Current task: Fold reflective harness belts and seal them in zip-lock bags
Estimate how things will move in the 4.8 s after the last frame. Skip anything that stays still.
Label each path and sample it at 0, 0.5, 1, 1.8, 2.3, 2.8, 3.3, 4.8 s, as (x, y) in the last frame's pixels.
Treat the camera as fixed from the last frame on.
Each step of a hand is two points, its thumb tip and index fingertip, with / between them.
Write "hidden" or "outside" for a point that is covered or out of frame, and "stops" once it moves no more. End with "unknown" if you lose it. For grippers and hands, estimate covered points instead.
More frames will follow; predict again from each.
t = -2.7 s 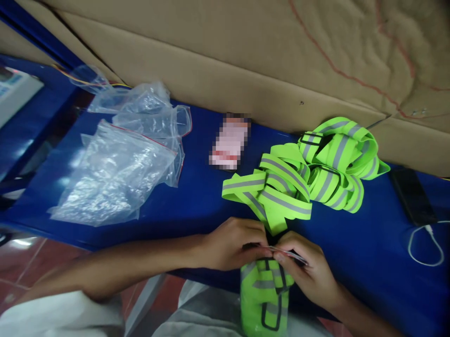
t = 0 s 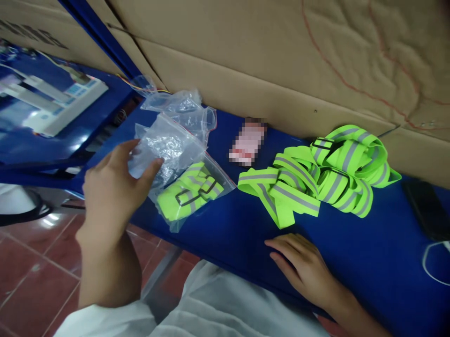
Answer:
neon green reflective harness belt: (283, 187) (283, 187) (286, 192) (284, 208) (292, 204) (286, 214) (284, 213) (264, 228)
left hand: (160, 162)/(138, 141) (214, 188)/(206, 160) (271, 212)/(286, 189) (278, 239)/(292, 218) (285, 256)/(276, 241) (284, 242)/(275, 221) (270, 235)/(288, 220) unknown
right hand: (275, 255)/(265, 246) (300, 231)/(305, 211) (298, 227)/(306, 208) (295, 244)/(289, 222) (304, 224)/(311, 201) (292, 238)/(289, 221) (295, 237)/(290, 231) (400, 244)/(383, 222)

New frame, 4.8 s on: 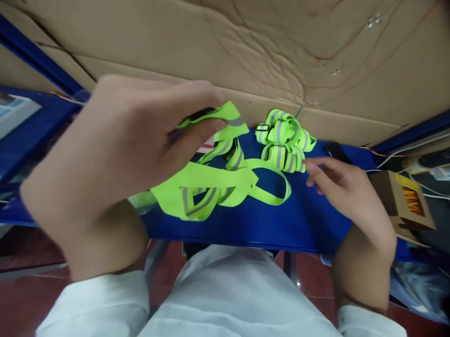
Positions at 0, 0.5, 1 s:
neon green reflective harness belt: (214, 178) (224, 159) (244, 171)
left hand: (222, 128)/(224, 112) (219, 108)/(235, 96) unknown

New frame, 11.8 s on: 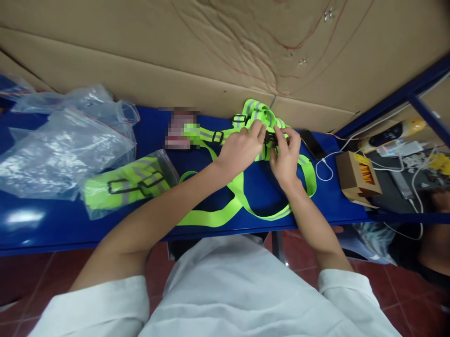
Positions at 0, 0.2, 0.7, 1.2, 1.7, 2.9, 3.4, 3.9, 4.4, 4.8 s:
left hand: (253, 139)/(264, 127) (256, 140)/(265, 131) (265, 135)/(270, 121) (269, 139)/(276, 119) (277, 154)/(278, 131) unknown
right hand: (275, 148)/(270, 128) (264, 148)/(266, 127) (271, 145)/(275, 123) (279, 137)/(273, 141) (295, 126)/(287, 137) (291, 133)/(290, 141) (278, 146)/(272, 147) (265, 150)/(266, 148) (278, 136)/(277, 141) (275, 142)/(269, 141)

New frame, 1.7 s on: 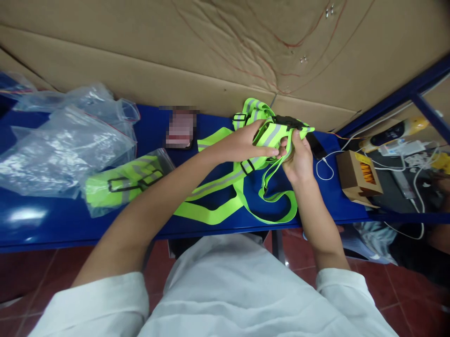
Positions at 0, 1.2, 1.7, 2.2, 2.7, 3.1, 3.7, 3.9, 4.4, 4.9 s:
neon green reflective harness belt: (247, 170) (247, 171) (248, 172) (245, 172) (248, 176) (247, 174) (245, 174) (244, 173) (236, 173) (235, 173)
right hand: (295, 125)/(287, 136) (291, 131)/(290, 139) (278, 145)/(272, 146) (265, 148)/(266, 146) (278, 134)/(276, 139) (275, 140)/(269, 139) (283, 133)/(266, 136) (282, 132)/(265, 134) (276, 138)/(273, 132) (273, 141)/(268, 147)

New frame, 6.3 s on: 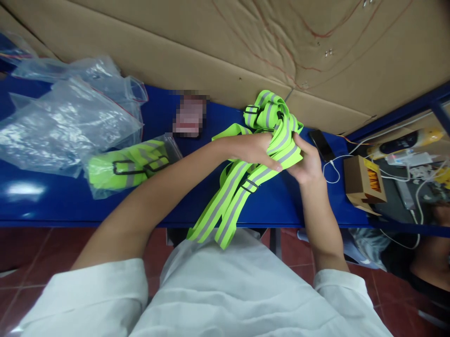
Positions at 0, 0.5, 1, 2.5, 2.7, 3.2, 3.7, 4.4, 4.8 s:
neon green reflective harness belt: (250, 172) (247, 170) (243, 171) (255, 166) (253, 166) (253, 158) (253, 164) (255, 168) (259, 167)
left hand: (279, 170)/(286, 160) (275, 165)/(278, 157) (269, 164)/(275, 157) (283, 160)/(283, 150) (279, 168)/(282, 154) (270, 165)/(272, 161) (270, 165)/(277, 154) (282, 140)/(291, 121) (283, 170)/(284, 160)
right hand: (291, 131)/(275, 135) (269, 149)/(268, 142) (263, 150)/(267, 145) (306, 131)/(293, 133) (305, 128)/(291, 130) (304, 129)/(289, 134) (300, 134)/(294, 138) (293, 134)/(287, 137) (307, 129)/(299, 135)

